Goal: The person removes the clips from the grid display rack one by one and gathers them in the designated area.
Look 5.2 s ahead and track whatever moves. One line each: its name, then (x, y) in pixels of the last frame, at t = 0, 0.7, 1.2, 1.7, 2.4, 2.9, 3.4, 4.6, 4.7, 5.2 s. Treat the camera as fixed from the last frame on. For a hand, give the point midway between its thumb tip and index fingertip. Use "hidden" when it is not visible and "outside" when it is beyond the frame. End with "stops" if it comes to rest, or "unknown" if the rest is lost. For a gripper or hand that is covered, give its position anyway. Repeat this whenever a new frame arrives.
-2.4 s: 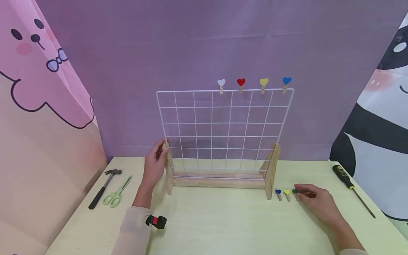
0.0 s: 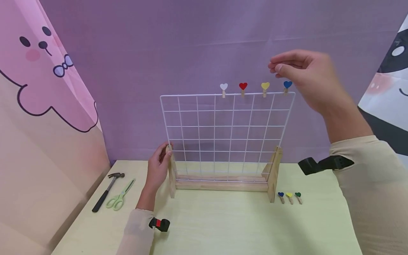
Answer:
white heart wooden clip: (224, 89) (224, 89) (224, 89) (224, 89) (225, 90) (225, 87) (232, 75) (277, 98) (280, 104) (289, 124)
right hand: (278, 69) (242, 69) (232, 79) (231, 86) (231, 88) (232, 85) (238, 73) (284, 97) (286, 102) (296, 122)

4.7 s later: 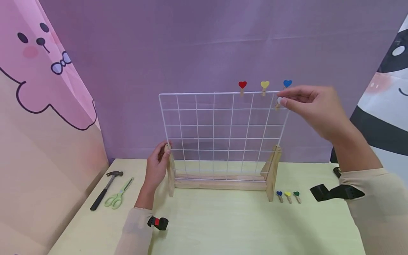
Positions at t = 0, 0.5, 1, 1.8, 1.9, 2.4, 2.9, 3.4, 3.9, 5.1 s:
white heart wooden clip: (279, 103) (288, 123) (298, 147) (307, 184) (306, 186) (306, 193) (307, 197) stops
right hand: (285, 102) (295, 121) (303, 146) (309, 177) (309, 179) (308, 187) (308, 190) (307, 189) (307, 189) (319, 161)

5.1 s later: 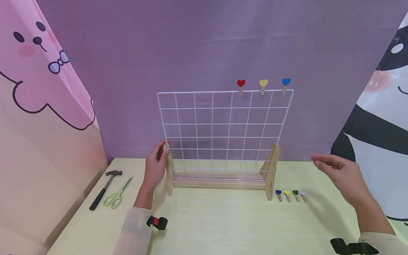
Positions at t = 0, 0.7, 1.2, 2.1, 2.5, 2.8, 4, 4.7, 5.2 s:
right hand: (318, 159) (316, 117) (307, 95) (276, 77) (268, 75) (261, 75) (247, 83) stops

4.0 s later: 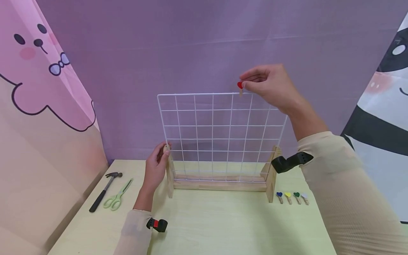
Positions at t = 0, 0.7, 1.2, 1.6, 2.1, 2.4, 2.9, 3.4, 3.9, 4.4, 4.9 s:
red heart wooden clip: (240, 88) (240, 87) (243, 85) (244, 83) (252, 79) (256, 83) (268, 96) (277, 115) (288, 137) (294, 163) (293, 180)
right hand: (247, 85) (247, 85) (249, 83) (250, 80) (259, 77) (262, 81) (273, 94) (282, 113) (293, 134) (299, 159) (298, 176)

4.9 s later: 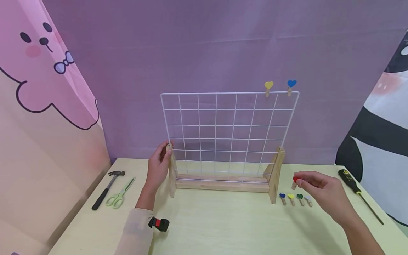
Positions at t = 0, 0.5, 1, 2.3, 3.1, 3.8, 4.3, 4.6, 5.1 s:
red heart wooden clip: (295, 181) (292, 197) (289, 208) (288, 211) stops
right hand: (300, 177) (295, 191) (291, 202) (289, 205) (292, 205) (316, 155) (325, 110) (325, 92) (317, 76)

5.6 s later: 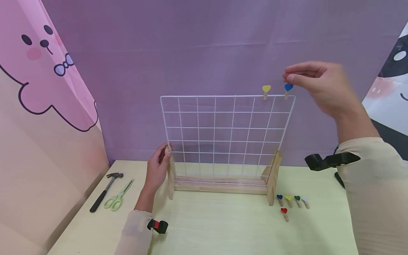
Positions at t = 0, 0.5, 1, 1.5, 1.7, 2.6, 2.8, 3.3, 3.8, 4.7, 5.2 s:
yellow heart wooden clip: (266, 91) (266, 91) (266, 92) (266, 91) (266, 91) (277, 79) (282, 78) (291, 86) (297, 101) (303, 147) (300, 170)
right hand: (291, 79) (277, 83) (272, 89) (272, 90) (272, 89) (284, 78) (289, 77) (297, 85) (304, 101) (309, 145) (306, 166)

